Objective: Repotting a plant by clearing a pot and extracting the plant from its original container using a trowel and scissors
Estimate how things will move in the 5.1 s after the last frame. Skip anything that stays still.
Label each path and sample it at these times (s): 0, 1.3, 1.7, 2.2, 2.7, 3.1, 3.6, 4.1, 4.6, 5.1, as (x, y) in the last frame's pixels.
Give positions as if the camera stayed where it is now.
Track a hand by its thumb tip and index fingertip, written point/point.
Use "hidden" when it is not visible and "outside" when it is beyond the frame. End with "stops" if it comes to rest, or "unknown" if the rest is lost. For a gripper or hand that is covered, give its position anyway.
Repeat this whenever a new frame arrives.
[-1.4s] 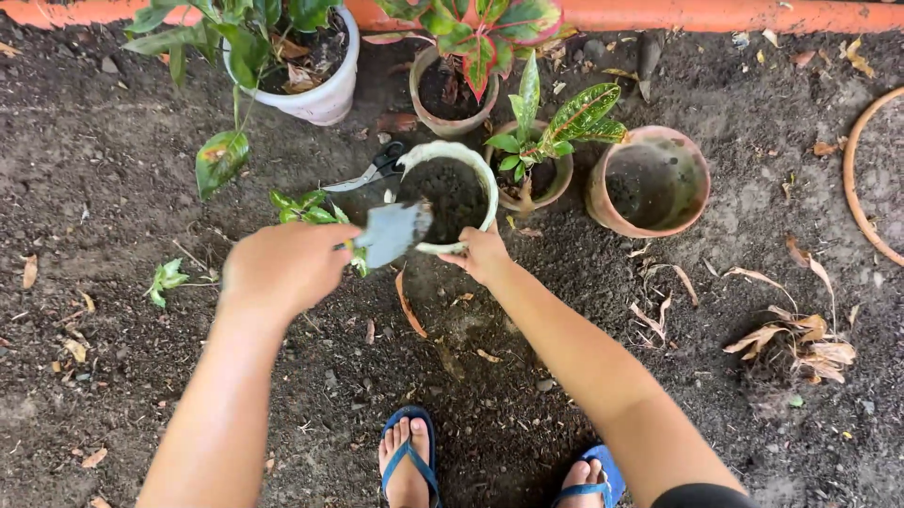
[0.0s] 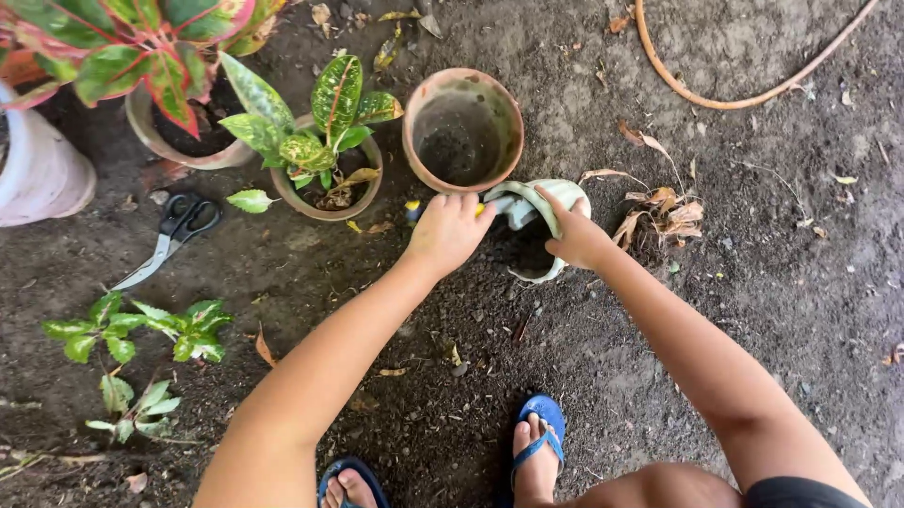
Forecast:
pale green plastic pot: (540, 226) (539, 236) (540, 231) (539, 238) (524, 235) (526, 238) (530, 231) (541, 233) stops
trowel with black and yellow handle: (483, 210) (498, 258) (453, 271) (534, 271) (440, 275) (509, 258) (455, 261) (512, 208) (502, 254) (533, 227)
left hand: (476, 221)/(484, 202) (494, 267)/(490, 259) (449, 283)/(439, 276) (528, 290)/(522, 278) (434, 282)/(433, 281) (509, 268)/(507, 262) (424, 277)/(435, 267) (498, 215)/(488, 220) (497, 266)/(497, 249) (522, 234)/(515, 229)
right hand: (550, 248)/(538, 183) (558, 249)/(539, 184) (571, 243)/(551, 180) (569, 230)/(554, 188) (545, 224)/(538, 186) (548, 234)/(536, 190) (552, 220)/(543, 183) (569, 233)/(551, 191) (565, 228)/(554, 185) (559, 205)/(545, 193)

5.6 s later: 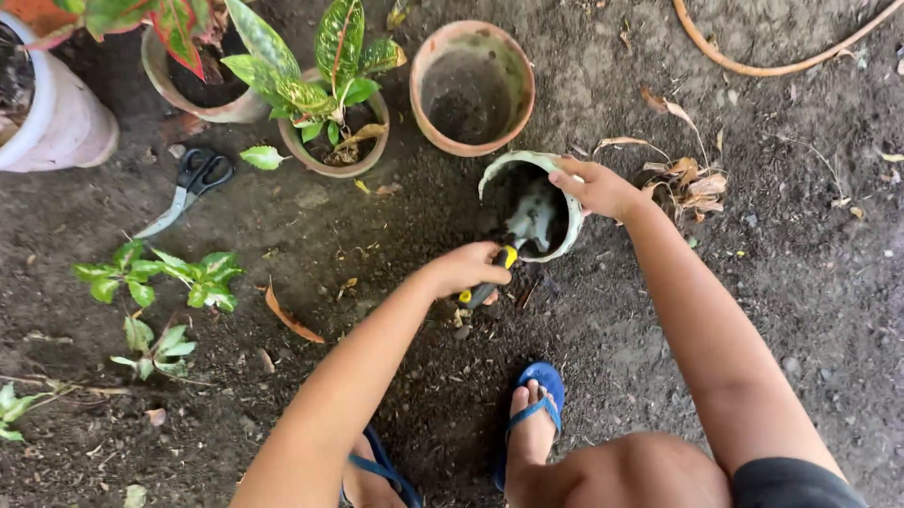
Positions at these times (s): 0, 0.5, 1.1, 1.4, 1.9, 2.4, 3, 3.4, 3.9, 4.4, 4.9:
pale green plastic pot: (533, 206) (528, 209) (526, 210) (530, 200) (521, 200) (528, 205) (496, 207) (480, 214) (537, 209) (493, 201) (502, 211)
trowel with black and yellow handle: (514, 247) (494, 264) (518, 252) (532, 238) (466, 249) (499, 254) (426, 283) (406, 276) (399, 255) (478, 244) (459, 215)
left hand: (508, 276)/(510, 265) (473, 284)/(492, 260) (493, 280)/(511, 255) (514, 262)/(521, 239) (438, 273)/(451, 258) (501, 267)/(499, 242) (414, 282)/(435, 260) (393, 281)/(417, 262) (382, 297)/(394, 258) (465, 265)/(468, 240) (434, 241)/(440, 210)
right hand: (551, 179)/(544, 161) (550, 178)/(539, 161) (539, 172)/(539, 156) (551, 158)/(559, 150) (539, 191)/(552, 157) (528, 220)/(541, 180) (475, 287)/(454, 243) (481, 278)/(474, 254) (546, 235)/(559, 193) (523, 206)/(533, 182) (520, 210)/(534, 196)

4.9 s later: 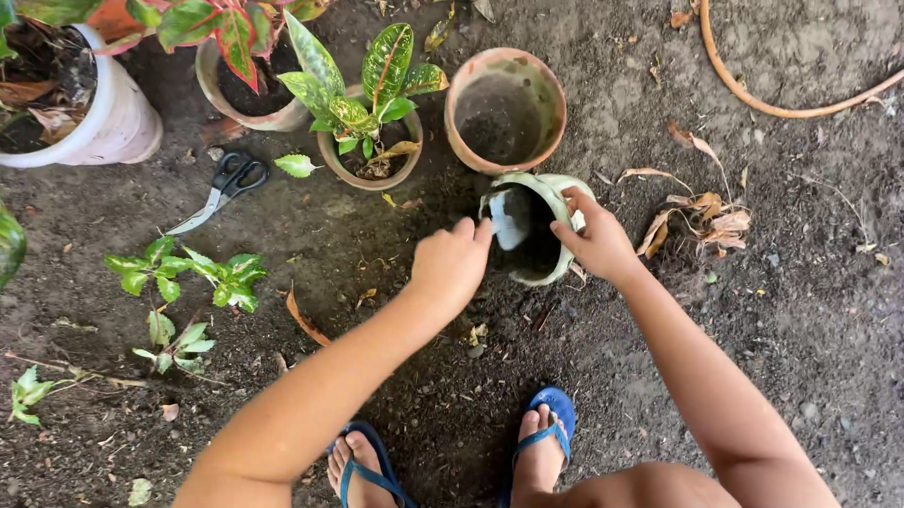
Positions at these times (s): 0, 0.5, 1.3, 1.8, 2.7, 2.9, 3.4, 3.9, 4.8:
pale green plastic pot: (537, 226) (534, 229) (557, 221) (552, 214) (558, 224) (550, 215) (549, 222) stops
trowel with black and yellow handle: (497, 226) (500, 240) (520, 222) (528, 268) (534, 247) (530, 234) (531, 238) (539, 208) (521, 262)
left hand: (471, 249)/(478, 219) (485, 253)/(484, 243) (516, 230)/(499, 247) (528, 277)/(533, 261) (502, 253)/(533, 248) (506, 255)/(525, 235) (507, 246)/(524, 226) (533, 219)/(516, 224) (518, 278)/(521, 261)
right hand: (555, 226)/(569, 214) (566, 223)/(562, 178) (592, 221)/(583, 177) (584, 204)/(591, 172) (590, 217)/(582, 172) (585, 209)/(588, 170) (586, 219)/(581, 173) (583, 225)/(569, 174) (583, 222)/(568, 174)

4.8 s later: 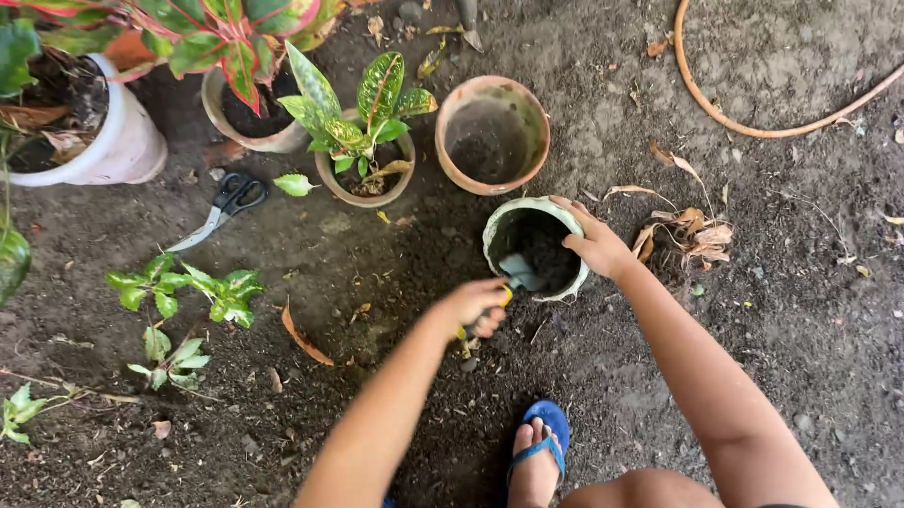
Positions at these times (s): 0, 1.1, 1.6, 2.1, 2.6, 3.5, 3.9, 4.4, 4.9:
pale green plastic pot: (537, 248) (493, 278) (475, 267) (592, 270) (522, 225) (553, 270) (585, 246) stops
trowel with black and yellow handle: (510, 284) (397, 303) (370, 318) (389, 309) (478, 253) (361, 306) (353, 325) stops
black-handled scissors: (219, 213) (219, 213) (219, 213) (219, 213) (219, 213) (219, 213) (219, 213) (207, 221) (163, 271)
left hand: (507, 298)/(511, 282) (376, 339)/(394, 296) (340, 358)/(363, 312) (356, 357)/(371, 305) (439, 296)/(468, 259) (321, 354)/(327, 315) (279, 324)/(276, 317) (210, 243)/(208, 226) (222, 279)/(220, 272)
right hand: (567, 244)/(552, 198) (538, 232)/(528, 218) (524, 267)/(571, 174) (692, 226)/(642, 206) (599, 191)/(557, 177) (597, 222)/(589, 195) (629, 248)/(605, 251) (688, 208)/(705, 192) (519, 236)/(520, 223)

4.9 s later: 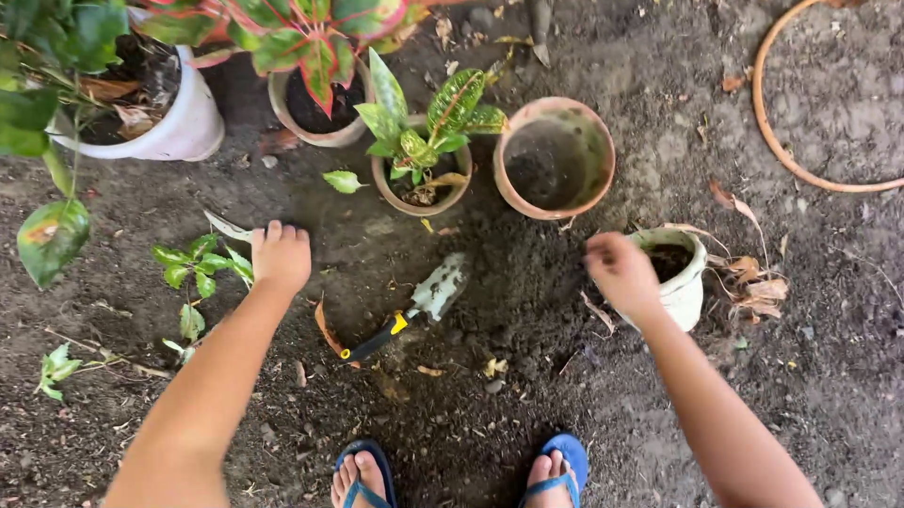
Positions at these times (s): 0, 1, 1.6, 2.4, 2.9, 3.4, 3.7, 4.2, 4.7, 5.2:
trowel with black and yellow handle: (411, 310) (394, 288) (487, 268) (489, 270) (421, 306) (476, 298) (516, 230) (477, 216) (473, 279) (498, 266)
black-handled scissors: (240, 231) (269, 237) stops
left hand: (299, 248)/(297, 241) (384, 296)/(379, 305) (476, 281)/(461, 272) (480, 280)/(467, 272) (414, 315)/(406, 322) (473, 309)/(468, 306) (512, 250)/(503, 243) (463, 244)/(448, 231) (469, 289)/(461, 285) (496, 287)/(490, 292)
right hand: (594, 253)/(596, 241) (547, 256)/(562, 225) (547, 268)/(557, 246) (549, 257)/(567, 249) (542, 268)/(549, 254) (549, 265)/(553, 251) (613, 172)/(605, 156) (597, 216)/(596, 213) (554, 236)/(552, 225) (605, 213)/(598, 203)

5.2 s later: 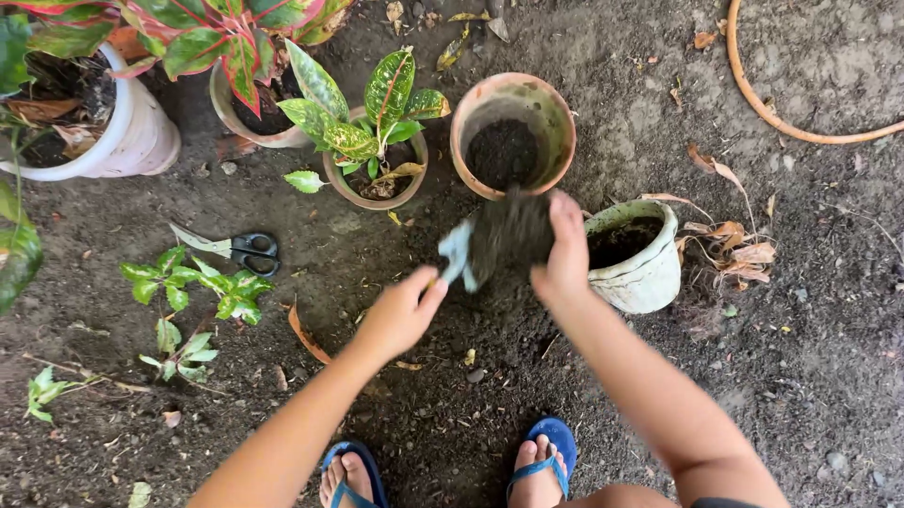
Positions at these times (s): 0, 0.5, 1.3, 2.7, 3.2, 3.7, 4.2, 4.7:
trowel with black and yellow handle: (451, 268) (417, 171) (340, 360) stops
white pot with leafy green plant: (88, 116) (88, 116) (88, 116) (125, 216) (139, 202) (139, 202) (179, 219) (184, 226)
left hand: (446, 292)/(444, 296) (383, 207)/(389, 168) (264, 319)/(260, 314) (148, 295)/(153, 273) (247, 294)/(255, 267) (170, 329)/(174, 333) (173, 267)/(149, 249) (158, 266)/(153, 262)
right hand: (555, 204)/(549, 193) (522, 126)/(517, 104) (472, 168)/(470, 146) (467, 180)/(477, 145) (287, 272)/(269, 251) (173, 223)/(197, 214) (198, 270)/(208, 260) (67, 231)/(2, 200)

